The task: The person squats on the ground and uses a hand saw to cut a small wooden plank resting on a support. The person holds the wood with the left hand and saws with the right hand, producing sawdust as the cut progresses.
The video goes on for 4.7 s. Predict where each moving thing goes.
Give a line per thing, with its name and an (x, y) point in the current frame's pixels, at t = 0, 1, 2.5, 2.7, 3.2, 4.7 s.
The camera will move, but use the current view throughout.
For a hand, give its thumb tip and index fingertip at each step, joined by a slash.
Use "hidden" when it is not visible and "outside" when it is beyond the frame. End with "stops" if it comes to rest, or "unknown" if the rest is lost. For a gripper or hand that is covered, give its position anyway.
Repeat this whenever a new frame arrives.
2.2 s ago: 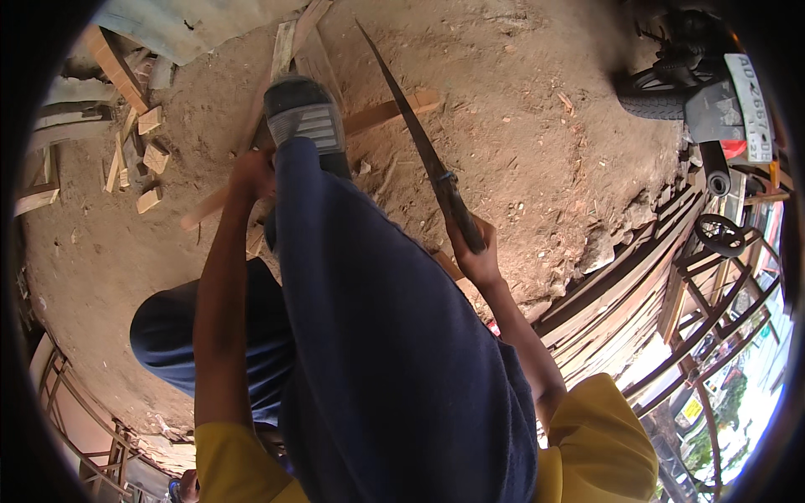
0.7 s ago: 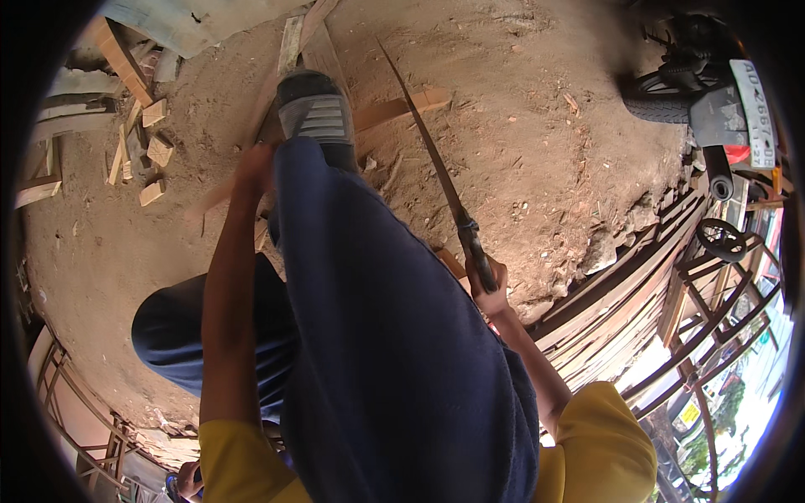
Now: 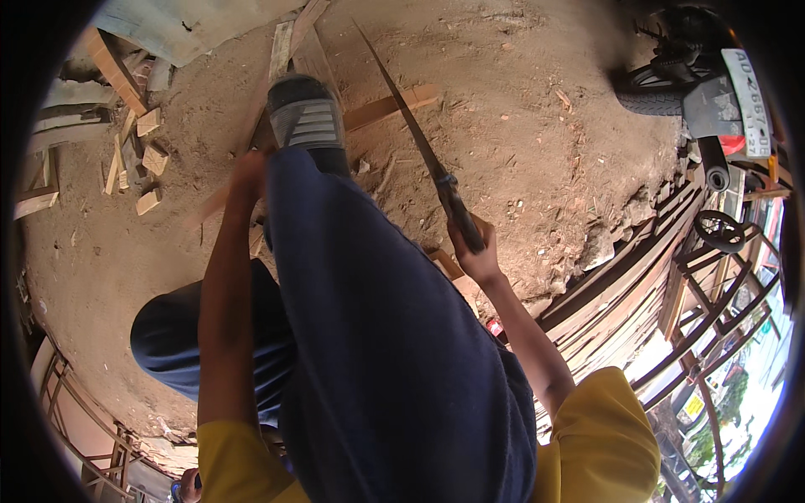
hand saw with dark handle: (424, 148) (419, 136) (413, 130) (429, 163) (424, 143) (447, 188)
right hand: (451, 222)/(451, 228) (441, 214)/(444, 222) (423, 197)/(431, 209) (449, 238)/(449, 240) (448, 221)/(451, 231) (466, 255)/(467, 263)

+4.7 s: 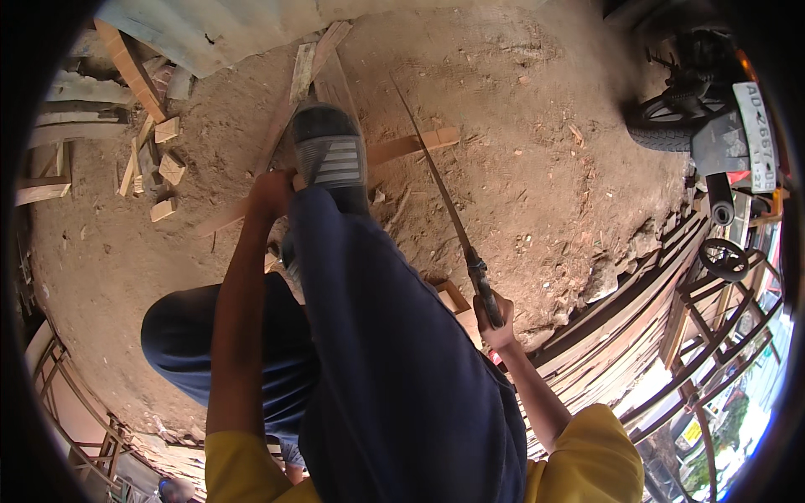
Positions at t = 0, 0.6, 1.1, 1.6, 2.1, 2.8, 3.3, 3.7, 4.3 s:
hand saw with dark handle: (458, 224) (441, 180) (440, 170) (442, 172) (435, 153) (428, 130) (428, 128) (426, 126) (435, 169)
left hand: (305, 191)/(291, 176) (311, 187)/(296, 174) (308, 186)/(296, 169) (306, 186)/(294, 170) (310, 186)/(297, 171) (304, 184)/(292, 161) stops
right hand: (474, 290)/(474, 296) (460, 258)/(461, 264) (457, 247)/(459, 256) (459, 250)/(461, 259) (450, 216)/(451, 225) (446, 189)/(446, 201) (445, 188)/(447, 200) (441, 183)/(442, 194) (447, 229)/(449, 242)

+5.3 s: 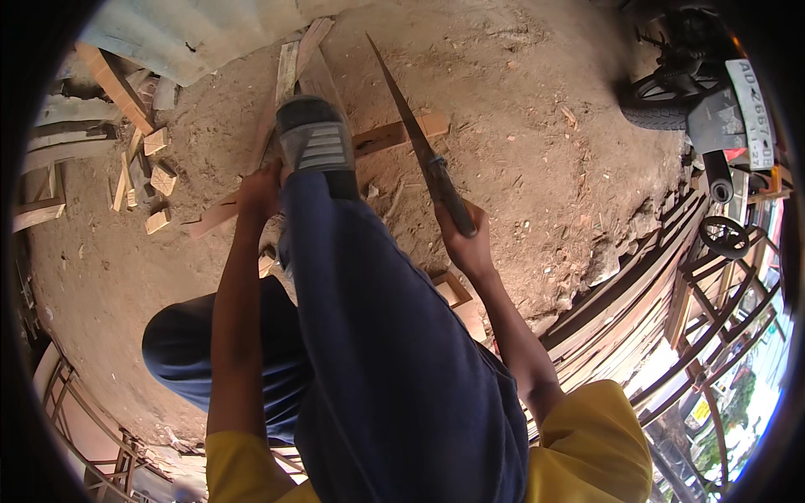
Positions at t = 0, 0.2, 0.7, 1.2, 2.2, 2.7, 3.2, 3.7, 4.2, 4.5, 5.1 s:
hand saw with dark handle: (424, 151) (424, 153) (428, 168) (434, 172) (435, 181) (435, 168) (429, 166) (429, 158) (426, 160) (428, 165) (436, 189)
right hand: (443, 216)/(448, 230) (447, 235)/(451, 248) (444, 229)/(448, 241) (448, 227)/(450, 239) (452, 243)/(453, 253) (446, 230)/(448, 241) (444, 224)/(448, 236) (444, 213)/(446, 227) (440, 220)/(442, 233) (442, 230)/(444, 239) (451, 247)/(452, 256)

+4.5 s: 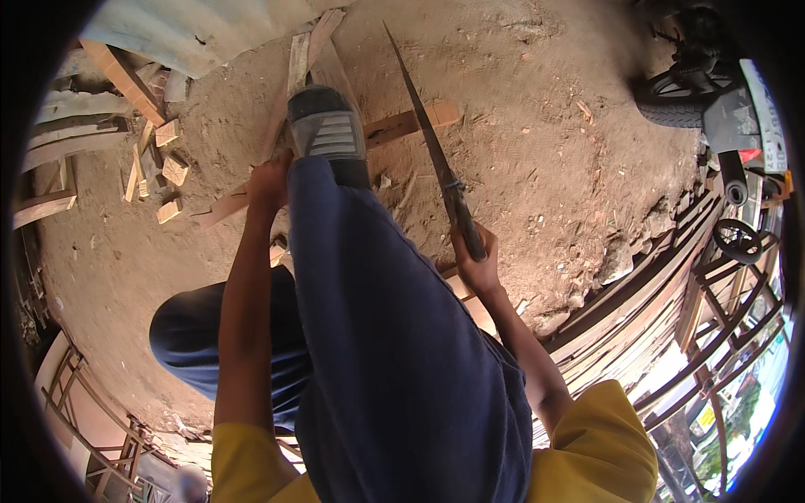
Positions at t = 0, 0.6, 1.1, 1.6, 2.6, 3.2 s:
hand saw with dark handle: (439, 160) (447, 185) (450, 187) (449, 184) (452, 193) (439, 161)
right hand: (452, 226)/(455, 236) (462, 244)/(463, 253) (467, 251)/(468, 257) (464, 248)/(466, 257) (469, 258)/(470, 260) (458, 231)/(460, 241)

